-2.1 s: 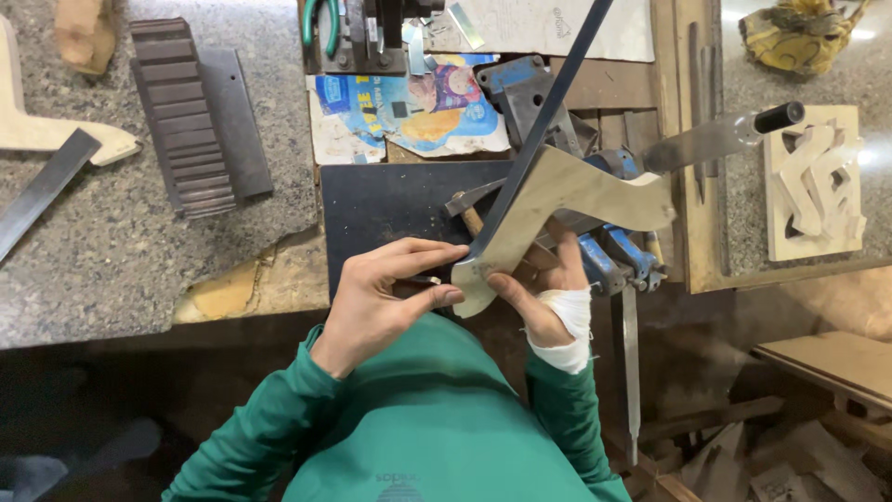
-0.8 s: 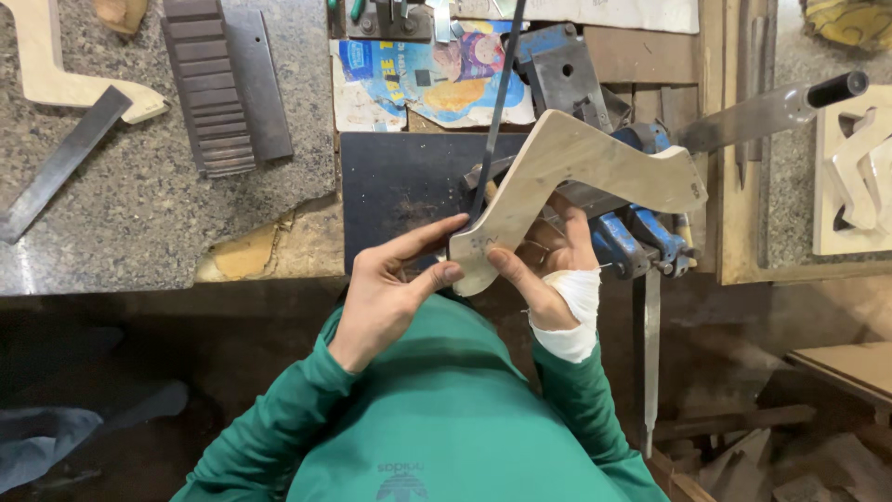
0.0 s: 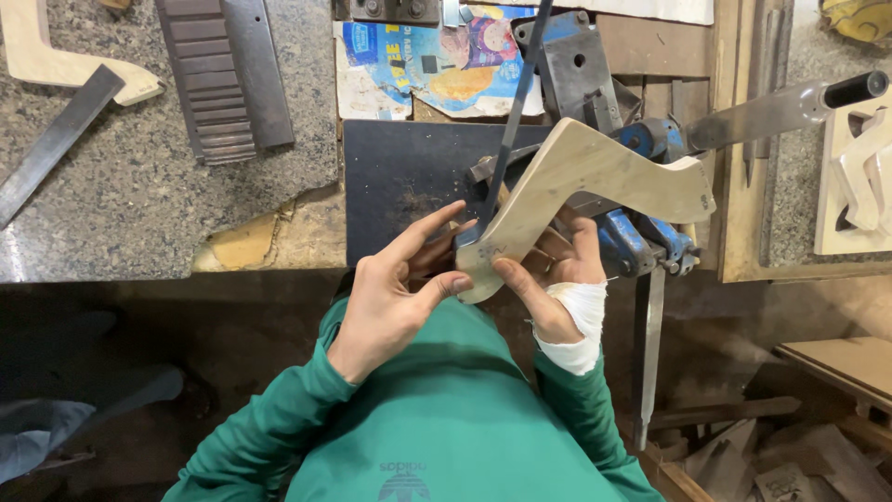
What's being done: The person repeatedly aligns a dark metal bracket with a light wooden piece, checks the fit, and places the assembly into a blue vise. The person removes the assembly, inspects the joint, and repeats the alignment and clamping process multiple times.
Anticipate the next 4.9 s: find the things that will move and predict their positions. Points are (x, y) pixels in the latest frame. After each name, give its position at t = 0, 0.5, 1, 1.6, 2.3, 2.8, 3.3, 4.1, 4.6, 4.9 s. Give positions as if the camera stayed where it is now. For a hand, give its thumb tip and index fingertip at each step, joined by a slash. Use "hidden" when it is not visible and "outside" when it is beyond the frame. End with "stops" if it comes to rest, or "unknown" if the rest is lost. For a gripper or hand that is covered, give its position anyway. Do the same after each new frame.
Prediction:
dark bent metal strip: (516, 114) (437, 98) (518, 147) (569, 261) (611, 114) (581, 135) (599, 130) (635, 118) (694, 171) (531, 147)
light wooden Z-shaped template: (564, 160) (445, 166) (426, 128) stops
long steel lever of the blue vise: (651, 351) (651, 351) (651, 351) (651, 351) (621, 358) (612, 354) (619, 349) (621, 358) (733, 393) (733, 393)
left hand: (468, 279)/(462, 204) (412, 242)/(402, 204) (496, 245)/(502, 221) (628, 238)/(643, 222) (647, 66)/(662, 51) (637, 65)/(651, 56) (629, 73)/(639, 65) (705, 61)/(726, 51) (636, 209)/(683, 209) (511, 228)/(543, 207)
right hand: (500, 267)/(548, 202) (431, 234)/(444, 191) (522, 266)/(526, 251) (701, 256)/(733, 223) (656, 429)/(670, 439) (641, 405)/(650, 414) (642, 418)/(644, 408) (642, 432)/(647, 429) (722, 271)/(781, 237) (577, 237)/(578, 225)

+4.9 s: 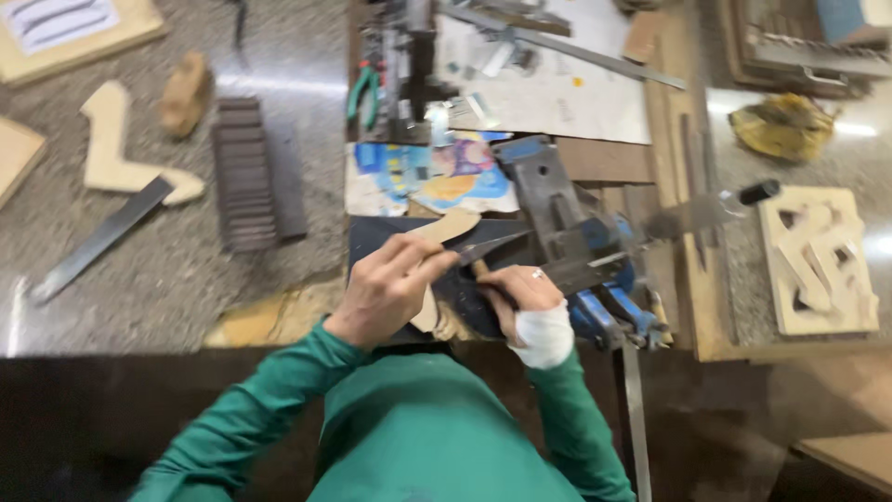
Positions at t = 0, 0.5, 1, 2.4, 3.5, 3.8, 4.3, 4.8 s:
dark bent metal strip: (446, 219) (335, 207) (355, 226) (419, 172) (598, 180) (663, 171) (645, 176) (632, 200)
light wooden Z-shaped template: (440, 230) (440, 230) (421, 236) (466, 199) (431, 280) stops
long steel lever of the blue vise: (636, 425) (636, 425) (636, 425) (636, 425) (636, 425) (614, 419) (595, 448) (598, 451)
left hand: (425, 278)/(446, 259) (376, 298)/(373, 280) (365, 302)/(365, 281) (409, 301)/(398, 253) (480, 260)/(484, 246) (550, 187)/(563, 178) (554, 169)/(566, 162) (547, 174)/(567, 172)
right hand: (484, 288)/(482, 277) (409, 308)/(417, 285) (420, 287)/(442, 264) (439, 289)/(467, 249) (564, 338)/(576, 323) (603, 461)/(623, 467) outside outside

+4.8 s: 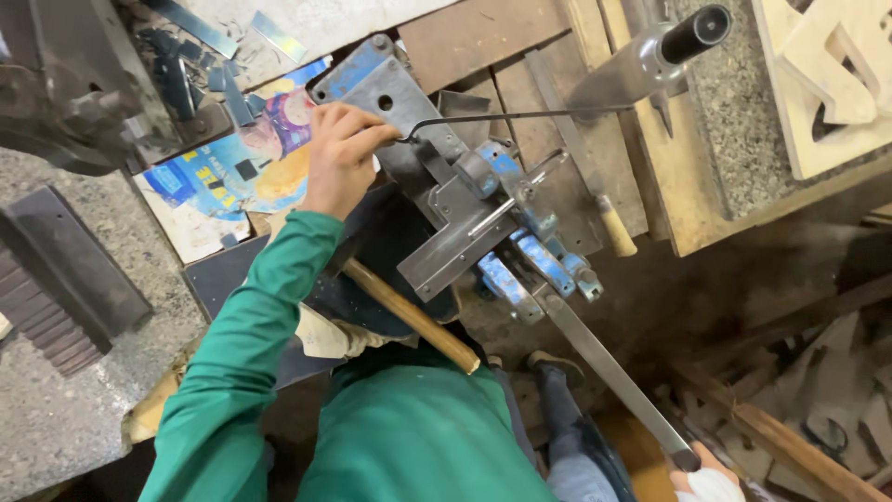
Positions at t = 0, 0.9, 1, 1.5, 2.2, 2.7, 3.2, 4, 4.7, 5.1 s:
dark bent metal strip: (509, 116) (519, 125) (517, 136) (517, 138) (510, 140) (513, 116) (528, 110) (238, 259) (237, 243) (257, 293)
light wooden Z-shaped template: (279, 227) (279, 227) (279, 227) (279, 227) (279, 227) (279, 227) (279, 227) (331, 276) (346, 277) (352, 303)
long steel lever of the blue vise: (616, 376) (610, 372) (607, 372) (604, 366) (620, 375) (607, 364) (614, 351) (579, 403) stops
left hand: (371, 144)/(391, 132) (381, 130)/(405, 121) (381, 134)/(404, 125) (389, 131)/(410, 123) (387, 131)/(407, 125) (389, 130)/(407, 124) (350, 174)/(369, 168) (265, 350)/(266, 325) (282, 423)/(276, 390) (280, 458)/(269, 439)
right hand: (663, 461)/(687, 423) (649, 439)/(682, 423) (647, 435)/(681, 420) (632, 420)/(648, 432) (651, 442)/(667, 422) (639, 429)/(650, 426) (619, 397)/(651, 389) (351, 341)/(363, 301) (315, 422)/(331, 332) (326, 450)/(346, 361)

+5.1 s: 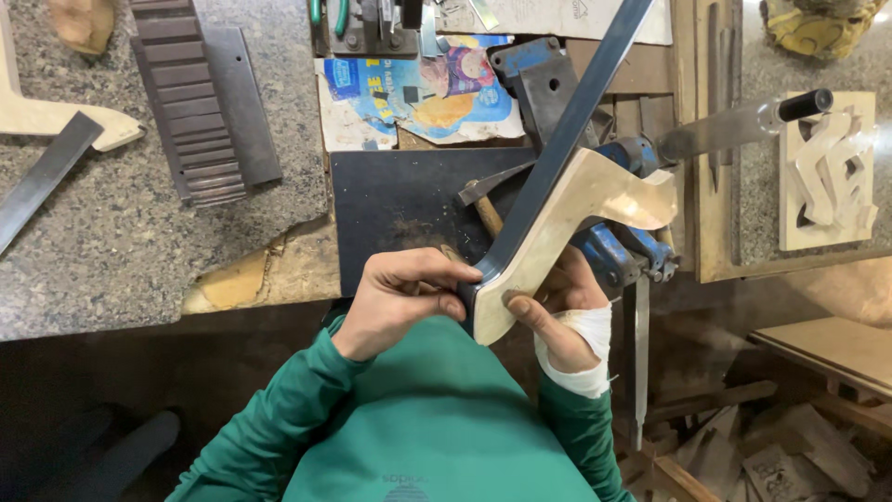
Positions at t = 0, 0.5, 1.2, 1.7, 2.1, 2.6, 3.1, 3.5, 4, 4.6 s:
dark bent metal strip: (562, 142) (573, 156) (576, 145) (574, 155) (579, 148) (449, 111) (509, 127) (556, 133) (644, 219) (685, 341)
light wooden Z-shaped template: (583, 191) (592, 195) (590, 188) (593, 185) (597, 181) (501, 163) (387, 164) stops
wooden-handled hammer: (491, 219) (491, 219) (491, 219) (491, 219) (491, 219) (496, 222) (501, 224) (497, 268) (575, 358) (618, 433)
left hand: (456, 305)/(474, 277) (458, 308)/(485, 268) (479, 286)/(491, 238) (486, 283)/(502, 238) (481, 281)/(500, 232) (419, 255)/(417, 243) (398, 283)/(413, 267) (445, 264)/(456, 249) (537, 311)/(553, 304) (610, 334)/(615, 328)
right hand: (513, 304)/(540, 240) (516, 305)/(546, 242) (507, 274)/(545, 228) (514, 273)/(544, 226) (512, 274)/(547, 224) (465, 255)/(484, 205) (481, 256)/(494, 224) (482, 254)/(479, 230) (547, 378)/(572, 347) (590, 435)/(623, 425)

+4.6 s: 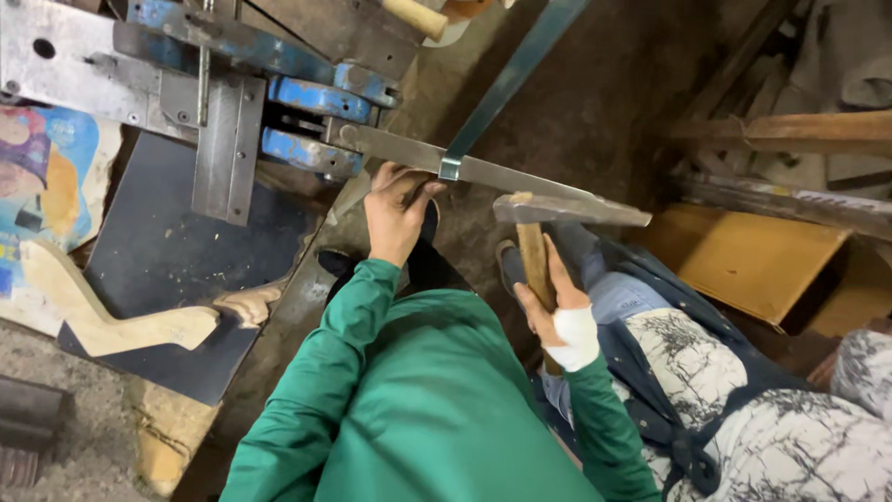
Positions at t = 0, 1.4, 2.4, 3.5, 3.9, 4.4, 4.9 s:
dark bent metal strip: (509, 81) (548, 86) (125, 208) (75, 374) (71, 392) (1, 388) (3, 405)
light wooden Z-shaped template: (100, 329) (100, 329) (100, 329) (143, 342) (115, 351) (86, 344) (84, 339)
wooden-handled hammer: (534, 262) (513, 247) (344, 301) (211, 296) stops
left hand: (437, 183)/(434, 172) (440, 178)/(431, 175) (220, 379)/(215, 354) (166, 428)/(161, 410) (158, 446)/(155, 421) (165, 467)/(148, 440) (151, 480)/(129, 455)
right hand: (521, 285)/(549, 233) (502, 260)/(518, 225) (377, 337)/(345, 278) (187, 359)/(207, 333) (189, 397)/(189, 369) (178, 419)/(168, 376) (180, 428)/(165, 387)

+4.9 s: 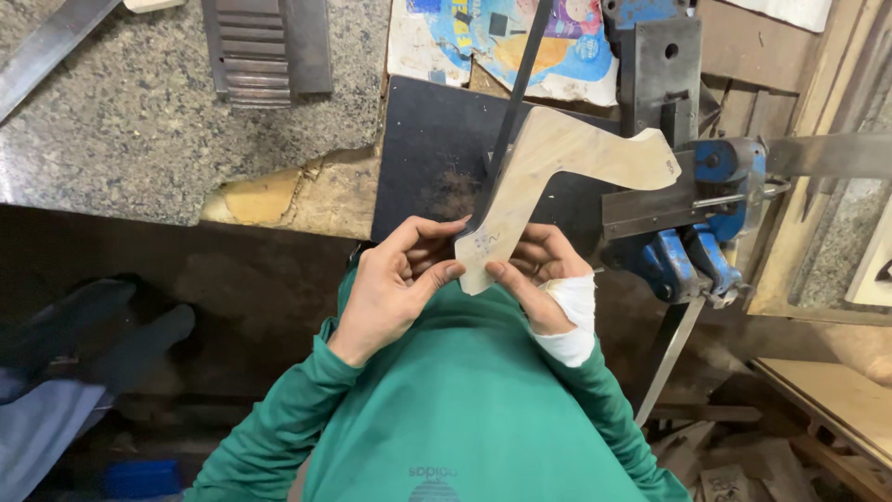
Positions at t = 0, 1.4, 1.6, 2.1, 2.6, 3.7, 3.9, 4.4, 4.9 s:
dark bent metal strip: (513, 109) (461, 111) (465, 108) (445, 105) (635, 157) (788, 96) (765, 123) (728, 131) (712, 143)
light wooden Z-shaped template: (546, 144) (511, 127) (517, 122) (474, 109) (450, 92) stops
long steel lever of the blue vise: (668, 360) (668, 360) (668, 360) (668, 360) (668, 360) (588, 361) (588, 367) (589, 369) (582, 355)
left hand: (457, 267)/(460, 228) (434, 271)/(423, 223) (433, 274)/(420, 225) (416, 245)/(397, 204) (483, 265)/(489, 245) (674, 81)/(693, 71) (664, 88)/(686, 82) (659, 60)/(681, 66) (658, 61)/(677, 67)
right hand: (495, 264)/(510, 226) (468, 271)/(485, 224) (473, 273)/(491, 228) (475, 210)/(488, 187) (512, 224)/(505, 208) (611, 437)/(632, 437) (603, 439)/(607, 428) (610, 446)/(615, 425) (596, 406)/(603, 420)

